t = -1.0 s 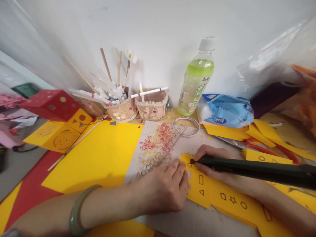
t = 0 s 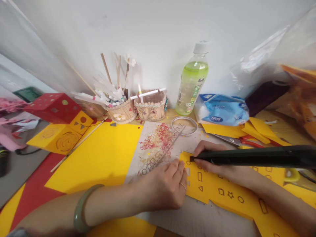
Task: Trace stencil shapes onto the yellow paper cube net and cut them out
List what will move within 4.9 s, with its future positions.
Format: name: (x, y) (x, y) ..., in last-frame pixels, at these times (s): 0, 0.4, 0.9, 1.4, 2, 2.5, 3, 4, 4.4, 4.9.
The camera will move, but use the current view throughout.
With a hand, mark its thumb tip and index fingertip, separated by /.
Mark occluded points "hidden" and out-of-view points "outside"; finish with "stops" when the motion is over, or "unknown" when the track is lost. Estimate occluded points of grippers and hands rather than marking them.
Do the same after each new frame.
yellow paper cube net with drawn shapes: (249, 194) (248, 193) (248, 193) (251, 196) (253, 196) (252, 195) (253, 196) (250, 197) (254, 170) (233, 146)
black utility knife: (257, 158) (256, 159) (255, 161) (258, 155) (252, 156) (249, 152) (247, 150) (294, 169) outside outside
left hand: (185, 180)/(186, 172) (185, 180)/(186, 171) (186, 179)/(186, 171) (185, 163)/(183, 162) (183, 160)/(185, 163) (182, 161)/(185, 163) (183, 162)/(186, 163) (182, 157)/(188, 151) (181, 157)/(182, 156) (174, 165)/(180, 159)
right hand: (195, 160)/(198, 160) (195, 162)/(198, 162) (196, 162)/(198, 163) (198, 161)/(200, 162) (197, 163)/(200, 163) (198, 164)/(201, 163) (197, 163)/(200, 163) (218, 165)/(214, 161) (252, 226)/(239, 209) (211, 179)/(208, 174)

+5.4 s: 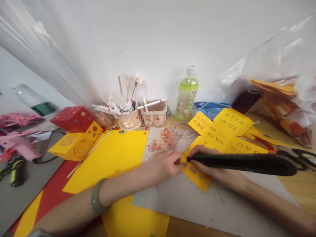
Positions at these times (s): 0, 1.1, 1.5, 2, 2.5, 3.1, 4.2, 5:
yellow paper cube net with drawn shapes: (220, 140) (216, 137) (217, 137) (218, 139) (221, 137) (227, 141) (230, 141) (228, 195)
black utility knife: (241, 162) (235, 171) (238, 164) (243, 162) (247, 151) (261, 150) (258, 208) (258, 208)
left hand: (186, 166)/(179, 164) (184, 166)/(180, 167) (184, 163)/(177, 164) (178, 163)/(180, 165) (184, 163)/(183, 162) (184, 155)/(183, 146) (206, 209)/(202, 179) unknown
right hand: (192, 159)/(191, 160) (192, 164)/(192, 165) (193, 163)/(192, 163) (193, 161)/(192, 161) (198, 151)/(198, 152) (210, 143)/(205, 142) (239, 168)/(230, 156) unknown

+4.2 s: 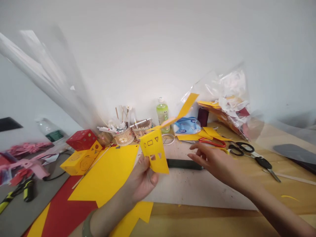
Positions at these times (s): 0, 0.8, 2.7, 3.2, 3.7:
yellow paper cube net with drawn shapes: (163, 132) (155, 149) (124, 147) (127, 145) (125, 143)
black-handled scissors: (239, 148) (239, 148) hidden hidden (197, 170)
left hand: (150, 158)/(157, 154) (169, 176)/(166, 191) (163, 159)/(160, 158) (164, 157)/(160, 151) (165, 159)/(163, 153)
right hand: (189, 154)/(189, 150) (170, 136)/(170, 140) unknown

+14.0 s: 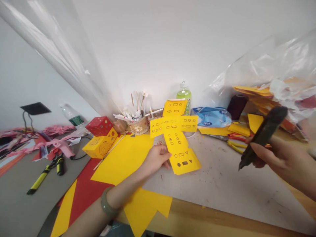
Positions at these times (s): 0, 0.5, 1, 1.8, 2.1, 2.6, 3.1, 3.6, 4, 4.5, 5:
yellow paper cube net with drawn shapes: (175, 133) (190, 142) (192, 140) (185, 140) stops
black utility knife: (262, 137) (277, 158) (271, 160) (241, 156) (240, 166) (233, 174) (227, 172) (223, 172) (223, 173) (235, 159) (237, 155)
left hand: (172, 154)/(173, 156) (187, 169)/(187, 168) (193, 180)/(197, 176) (195, 176)/(201, 172) (194, 176)/(201, 170) (194, 175)/(198, 169) stops
right hand: (247, 144)/(250, 152) (236, 162)/(242, 162) (240, 159)/(237, 156) (201, 153)/(200, 152) (204, 160)/(203, 159) (206, 167)/(203, 164) (205, 166)/(203, 165) (206, 165)/(203, 165) (207, 166)/(204, 167) (209, 157)/(208, 157) (206, 153)/(205, 155)

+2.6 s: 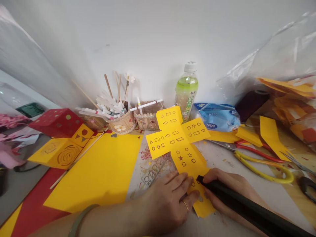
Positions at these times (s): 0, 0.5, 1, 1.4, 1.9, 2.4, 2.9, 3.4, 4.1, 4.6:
black utility knife: (249, 212) (241, 208) (235, 208) (235, 209) (257, 194) (260, 186) (260, 202) (256, 203) (255, 206) (257, 208)
right hand: (208, 189)/(205, 187) (206, 189)/(205, 189) (208, 189)/(206, 191) (209, 191)/(208, 194) (215, 180)/(213, 179) (210, 173)/(208, 174) (211, 182)/(208, 183) (212, 181)/(208, 182) (211, 184)/(210, 186) (212, 186)/(212, 189)

